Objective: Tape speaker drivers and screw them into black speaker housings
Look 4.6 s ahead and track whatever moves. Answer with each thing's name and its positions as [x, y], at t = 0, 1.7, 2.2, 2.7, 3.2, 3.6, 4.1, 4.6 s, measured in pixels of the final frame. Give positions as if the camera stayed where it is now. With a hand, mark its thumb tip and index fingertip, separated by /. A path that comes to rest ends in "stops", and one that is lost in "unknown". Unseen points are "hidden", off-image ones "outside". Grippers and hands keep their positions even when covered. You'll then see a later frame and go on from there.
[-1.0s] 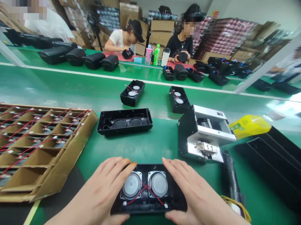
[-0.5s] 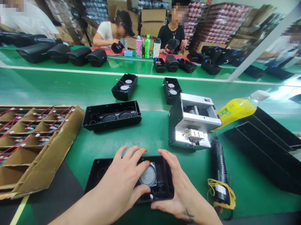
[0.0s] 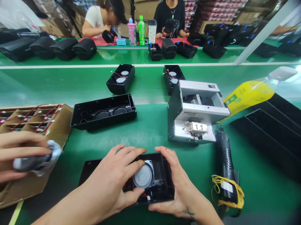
black speaker housing with two drivers: [128, 180] [123, 181] [123, 181] [123, 181] [127, 177] [133, 176] [135, 176] [135, 173]
black electric screwdriver with yellow cord: [226, 172] [223, 180] hidden hidden hidden hidden hidden hidden
left hand: [138, 181]/[145, 168] [128, 208]/[142, 167] outside/[235, 207] [193, 198]/[201, 180] [129, 184]/[148, 174] [136, 183]/[154, 171] [142, 186]/[152, 164] [149, 177]/[155, 161]
right hand: [148, 212]/[159, 151] [240, 178]/[216, 173] unknown

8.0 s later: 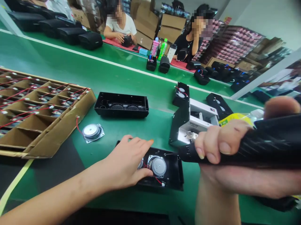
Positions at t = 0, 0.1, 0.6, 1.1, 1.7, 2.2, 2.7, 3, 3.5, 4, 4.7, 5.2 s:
black speaker housing with two drivers: [148, 166] [149, 166] [149, 165] [149, 165] [149, 165] [148, 166] [143, 167] stops
black electric screwdriver with yellow cord: [261, 142] [237, 136] [193, 121] [186, 120] [186, 124] [190, 122] outside [299, 123] outside [199, 112] [186, 116] [183, 113]
left hand: [152, 172]/[153, 144] [154, 174]/[151, 147] [157, 174]/[147, 154] [157, 175]/[147, 154] [157, 173]/[147, 153] [156, 174]/[147, 153] [130, 165]/[140, 152] [130, 162]/[140, 153] [123, 163]/[139, 154] [131, 166]/[142, 156] stops

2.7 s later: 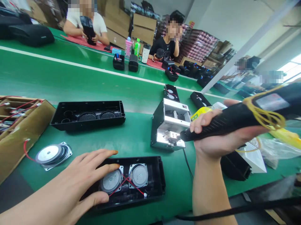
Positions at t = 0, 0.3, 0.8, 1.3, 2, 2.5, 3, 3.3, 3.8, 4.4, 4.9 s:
black speaker housing with two drivers: [121, 182] [122, 179] [121, 180] [122, 180] [122, 181] [122, 181] [121, 182] [121, 182] [120, 182] [120, 181] [127, 180]
black electric screwdriver with yellow cord: [245, 116] [240, 117] [242, 143] [154, 123] [146, 127] [144, 123] [146, 125] [143, 127] [137, 133] [132, 135] [257, 111]
left hand: [107, 184]/[118, 167] [106, 180]/[119, 166] [100, 184]/[118, 168] [108, 185]/[121, 170] [109, 186]/[120, 170] [108, 185]/[120, 170] [109, 184]/[120, 170] [108, 184]/[119, 170] [109, 184]/[120, 170] [108, 183]/[119, 172] [112, 179]/[124, 168]
right hand: [284, 122]/[225, 101] [268, 125]/[216, 104] unknown

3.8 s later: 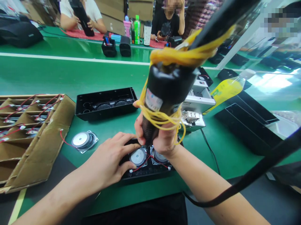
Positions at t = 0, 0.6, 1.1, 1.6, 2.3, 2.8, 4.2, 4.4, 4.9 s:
black speaker housing with two drivers: [144, 159] [144, 159] [150, 158] stops
black electric screwdriver with yellow cord: [162, 103] [155, 107] outside [297, 67] hidden [145, 93] [142, 95] [139, 97] [133, 109]
left hand: [135, 161]/[142, 150] [134, 161]/[142, 151] [137, 158]/[146, 148] [137, 158]/[143, 139] [143, 163]/[134, 141] [143, 162]/[131, 148] [143, 162]/[131, 147] [144, 161]/[134, 144] [143, 161]/[133, 146]
right hand: [165, 122]/[146, 132] [155, 125]/[141, 132] outside/[274, 52] outside/[248, 69] unknown

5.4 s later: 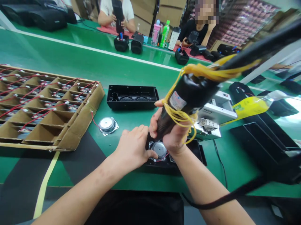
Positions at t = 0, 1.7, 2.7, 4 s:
black electric screwdriver with yellow cord: hidden hidden [268, 158] outside
left hand: [155, 153]/[148, 140] [169, 166]/[182, 152] [171, 167]/[181, 153] [172, 168]/[183, 153]

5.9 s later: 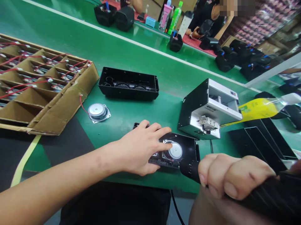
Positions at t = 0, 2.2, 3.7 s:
black electric screwdriver with yellow cord: [259, 191] hidden [282, 180]
left hand: [158, 166]/[170, 148] [159, 164]/[175, 149] [152, 151]/[166, 130]

